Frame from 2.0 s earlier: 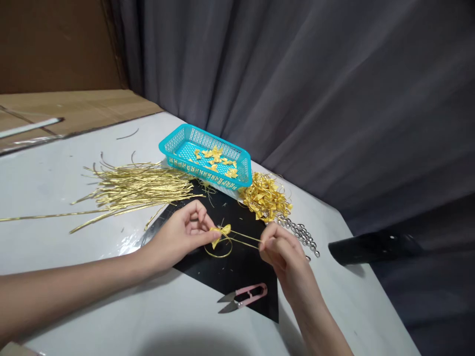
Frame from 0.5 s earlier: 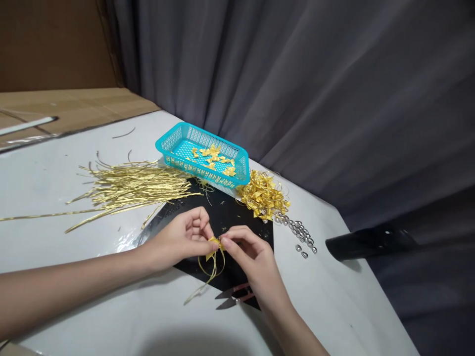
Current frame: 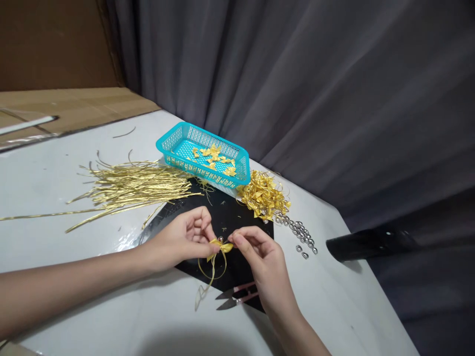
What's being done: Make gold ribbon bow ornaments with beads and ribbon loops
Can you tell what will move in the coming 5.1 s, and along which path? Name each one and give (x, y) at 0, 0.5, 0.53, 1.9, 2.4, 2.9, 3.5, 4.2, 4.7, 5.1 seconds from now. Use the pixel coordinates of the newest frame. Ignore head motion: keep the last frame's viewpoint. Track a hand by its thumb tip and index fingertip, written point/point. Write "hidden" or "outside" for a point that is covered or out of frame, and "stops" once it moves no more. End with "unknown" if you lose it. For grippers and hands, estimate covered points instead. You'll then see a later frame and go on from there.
gold ribbon bow with loop: (220, 247) (221, 245) (221, 245) (219, 245) (219, 244) (219, 240) (214, 240) stops
needle with gold thread: (206, 284) (206, 284) (206, 284) (295, 234) hidden hidden (236, 261) stops
left hand: (223, 248)/(203, 230) (223, 246)/(200, 228) (223, 245)/(200, 228) (219, 244)/(200, 229) stops
right hand: (234, 233)/(234, 237) (239, 233)/(237, 237) (239, 233)/(237, 237) (396, 221)/(405, 230) unknown

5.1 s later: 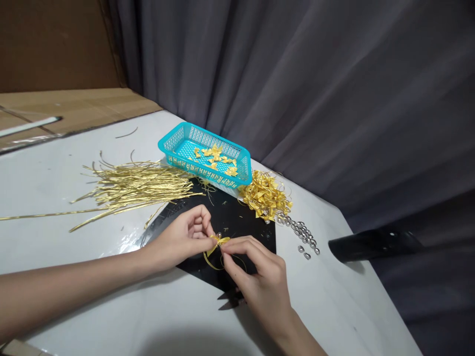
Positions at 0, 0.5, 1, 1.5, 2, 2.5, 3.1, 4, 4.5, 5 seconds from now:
gold ribbon bow with loop: (218, 242) (219, 242) (218, 242) (216, 245) (216, 251) (217, 254) (218, 254) (220, 240) (222, 247) (222, 247)
pink thread snips: (234, 299) (234, 299) (234, 299) (234, 299) (234, 299) (234, 299) (234, 299) (234, 299) (245, 312) (240, 261)
left hand: (220, 242)/(206, 229) (219, 240)/(206, 229) (217, 242)/(205, 230) (212, 248)/(207, 240) (209, 252)/(208, 246) (208, 260)/(206, 263) (209, 261)/(206, 262) (208, 245)/(211, 246) (217, 245)/(218, 246) (214, 244)/(216, 245)
right hand: (229, 252)/(222, 258) (230, 253)/(224, 259) (230, 255)/(224, 262) (223, 255)/(222, 264) (222, 258)/(224, 267) (219, 260)/(225, 266) (220, 261)/(230, 267) (257, 245)/(258, 237) (251, 312)/(246, 321) (248, 259)/(237, 263)

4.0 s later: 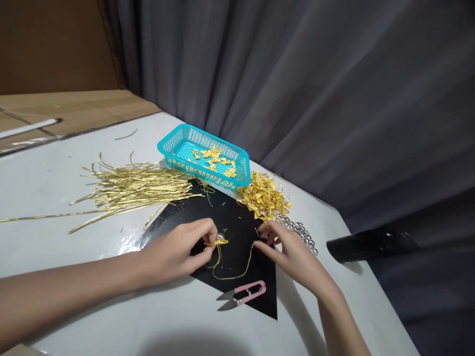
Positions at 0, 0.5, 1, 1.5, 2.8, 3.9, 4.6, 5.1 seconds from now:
pink thread snips: (243, 295) (244, 314) (243, 263) (240, 274) stops
left hand: (207, 246)/(210, 247) (216, 246)/(217, 247) (213, 246)/(215, 246) (214, 243)/(218, 241) (213, 245)/(217, 246) stops
right hand: (255, 246)/(256, 238) (249, 312)/(244, 322) (247, 260)/(236, 264) (244, 268)/(239, 279) (238, 265)/(235, 275) stops

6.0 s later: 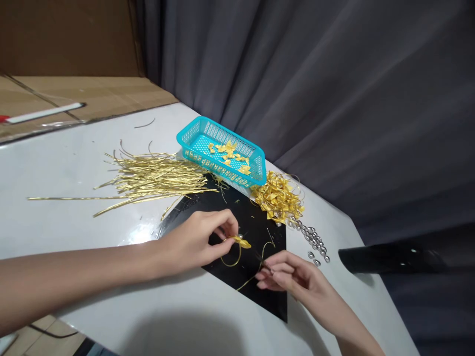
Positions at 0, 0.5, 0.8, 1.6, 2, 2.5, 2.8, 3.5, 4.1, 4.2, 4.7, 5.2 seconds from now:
gold ribbon bow with loop: (241, 242) (236, 229) (244, 226) hidden hidden hidden hidden hidden hidden hidden hidden hidden
pink thread snips: (269, 271) (275, 272) (284, 277) (321, 282) stops
pile of gold bow ornaments: (278, 197) (278, 197) (278, 197) (278, 197) (277, 197) (281, 194) (282, 193) (289, 200) stops
left hand: (231, 240)/(234, 239) (234, 225)/(227, 217) (243, 222)/(236, 212) (294, 180)/(287, 177) (272, 204)/(291, 189) (287, 183)/(296, 181) (293, 170)/(300, 169) (286, 196)/(306, 194) (290, 210)/(294, 211) (287, 212)/(293, 211) (294, 195)/(299, 193) (326, 175)/(319, 176)
right hand: (273, 268)/(266, 268) (268, 273)/(263, 265) (270, 275)/(263, 263) (300, 250)/(296, 243) (282, 192)/(283, 185) (294, 182)/(294, 178) (305, 182)/(305, 177) (306, 192)/(302, 187) (310, 199)/(307, 196) (308, 202)/(305, 200) (314, 199)/(311, 197) (302, 185)/(302, 182)

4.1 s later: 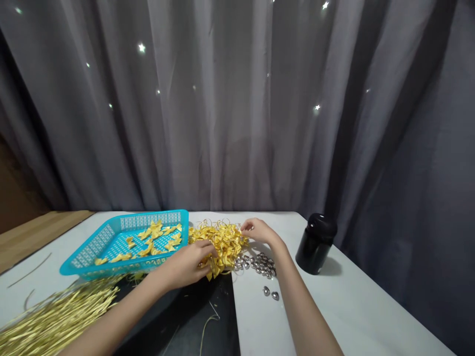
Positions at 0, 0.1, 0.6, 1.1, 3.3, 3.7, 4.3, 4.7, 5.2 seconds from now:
left hand: (210, 264)/(216, 262) (211, 267)/(219, 261) (208, 246)/(213, 240) (204, 221)/(205, 223) (192, 261)/(195, 268) (184, 274)/(190, 281) (206, 258)/(209, 253) (208, 256)/(206, 252) (205, 240)/(206, 244)
right hand: (238, 232)/(238, 229) (240, 235)/(240, 233) (242, 230)/(241, 228) (226, 224)/(227, 220) (248, 242)/(250, 240) (243, 232)/(244, 227) (225, 243)/(224, 237) (234, 233)/(234, 229) (224, 230)/(224, 226)

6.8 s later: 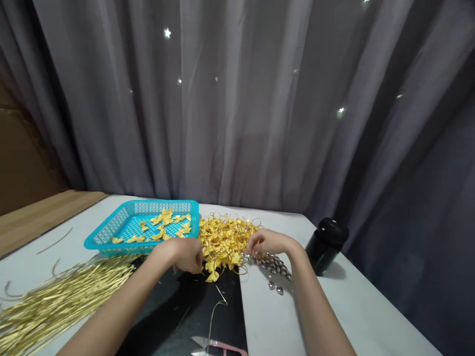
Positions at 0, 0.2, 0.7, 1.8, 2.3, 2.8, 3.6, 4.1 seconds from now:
silver bead: (271, 286) (271, 286) (271, 286) (271, 286) (271, 286) (253, 283) (206, 276) (206, 275)
left hand: (192, 270)/(198, 275) (190, 267)/(202, 267) (189, 255)/(191, 263) (213, 288)/(213, 284) unknown
right hand: (247, 254)/(246, 253) (231, 285)/(219, 284) (233, 249)/(223, 245) (287, 244)/(282, 239) (266, 275)/(267, 274) (264, 287)/(267, 286) (210, 279)/(207, 280) (206, 285)/(205, 276)

